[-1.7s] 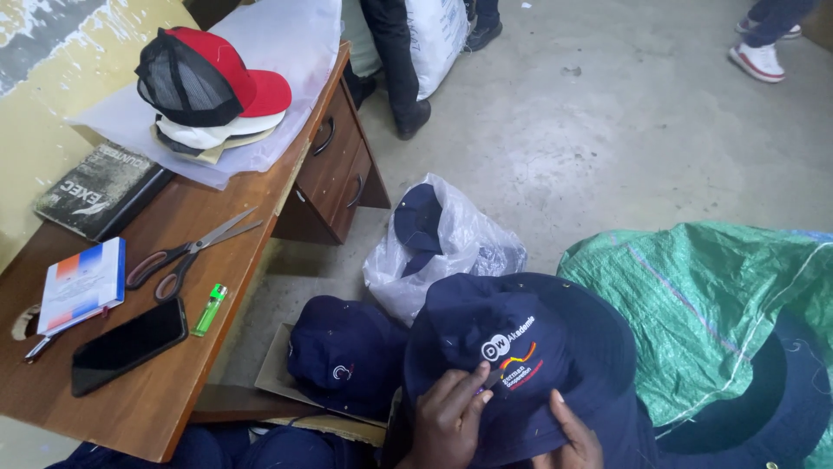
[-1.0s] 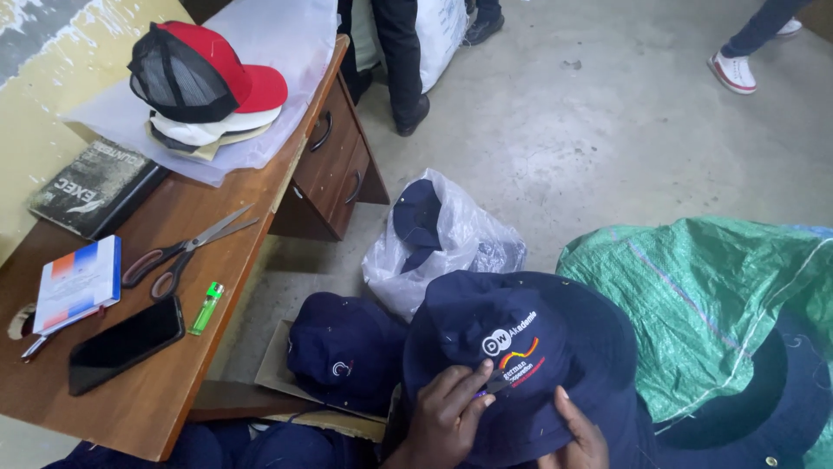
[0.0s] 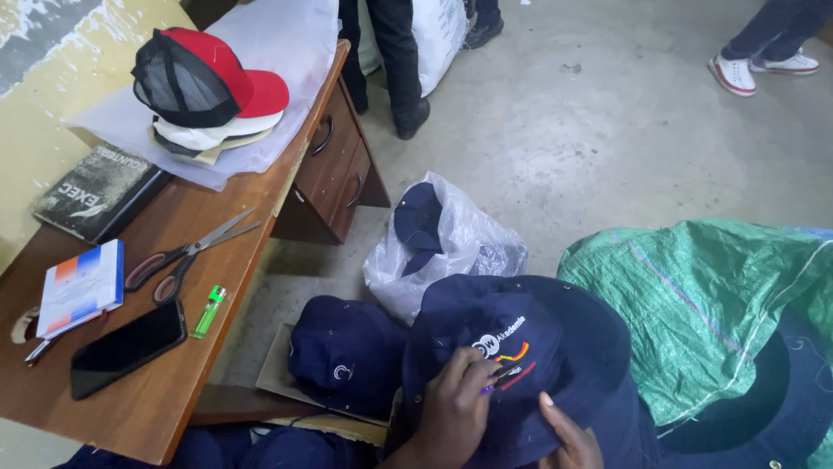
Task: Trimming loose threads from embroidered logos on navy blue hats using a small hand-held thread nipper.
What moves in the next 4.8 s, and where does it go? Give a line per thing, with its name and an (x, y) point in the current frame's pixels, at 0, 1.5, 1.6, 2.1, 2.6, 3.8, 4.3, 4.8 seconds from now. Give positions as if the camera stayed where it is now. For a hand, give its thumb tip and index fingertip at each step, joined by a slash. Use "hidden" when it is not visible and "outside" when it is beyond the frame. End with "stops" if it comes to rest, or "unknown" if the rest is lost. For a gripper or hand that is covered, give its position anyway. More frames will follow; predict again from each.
left hand: (483, 376)/(496, 368) (486, 393)/(492, 365) (486, 393)/(493, 364) (492, 396)/(500, 366) (489, 392)/(494, 365) (492, 394)/(500, 372) (489, 399)/(497, 368) (487, 399)/(493, 374)
right hand: (538, 430)/(541, 401) (553, 382)/(545, 352) (554, 382)/(545, 350) (552, 386)/(543, 354) (553, 384)/(543, 352) (551, 392)/(546, 358) (543, 397)/(537, 363) (546, 396)/(540, 364)

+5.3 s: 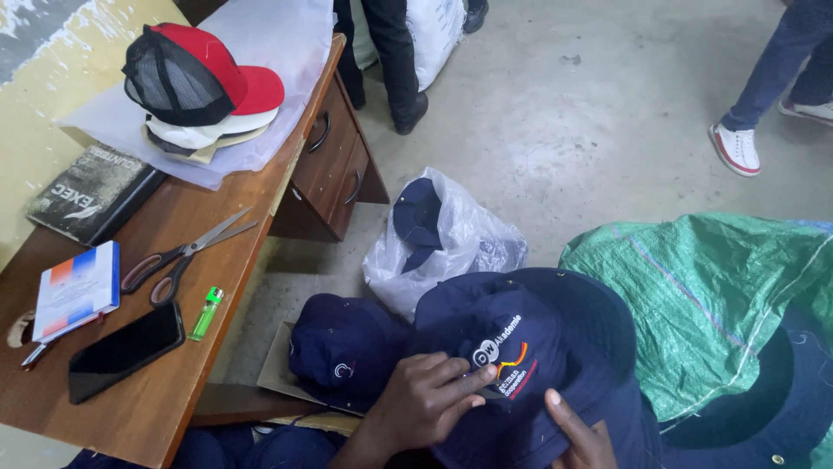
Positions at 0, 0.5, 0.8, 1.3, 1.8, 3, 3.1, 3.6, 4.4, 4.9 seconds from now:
right hand: (546, 391)/(536, 357) (544, 395)/(538, 358) (545, 393)/(537, 359) (546, 393)/(538, 357) (545, 393)/(543, 356) (546, 394)/(545, 355) (547, 395)/(545, 359) (547, 395)/(546, 358) (544, 399)/(557, 353) (543, 397)/(556, 360)

